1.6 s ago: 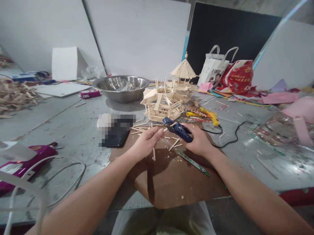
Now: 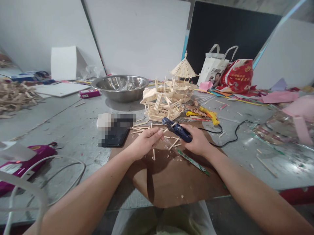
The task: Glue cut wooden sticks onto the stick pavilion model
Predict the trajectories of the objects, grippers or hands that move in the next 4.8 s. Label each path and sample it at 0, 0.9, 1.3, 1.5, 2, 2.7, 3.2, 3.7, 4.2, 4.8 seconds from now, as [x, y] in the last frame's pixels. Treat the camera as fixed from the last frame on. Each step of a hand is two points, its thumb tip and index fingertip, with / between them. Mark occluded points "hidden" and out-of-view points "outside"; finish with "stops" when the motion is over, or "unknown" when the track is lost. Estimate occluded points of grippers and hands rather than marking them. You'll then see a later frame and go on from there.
dark blue cutting shears: [177, 129] [178, 130] [176, 130] [175, 132] [174, 133] [175, 133] [175, 134] [174, 132] [175, 136] [174, 131]
left hand: [163, 132]/[162, 140] [166, 134]/[164, 138] [165, 134]/[166, 135] [165, 134]/[166, 137] [166, 135]/[166, 143] [166, 135]/[166, 140] [166, 135]/[165, 143] [164, 134]/[164, 141] [164, 139]/[164, 146] [165, 134]/[165, 137]
right hand: [182, 140]/[178, 127] [182, 140]/[180, 133] [181, 141]/[178, 130] [180, 142]/[177, 131] [181, 144]/[177, 131] [179, 142]/[176, 130] [180, 144]/[177, 133] [180, 143]/[176, 130] [179, 146]/[175, 132] [180, 142]/[178, 132]

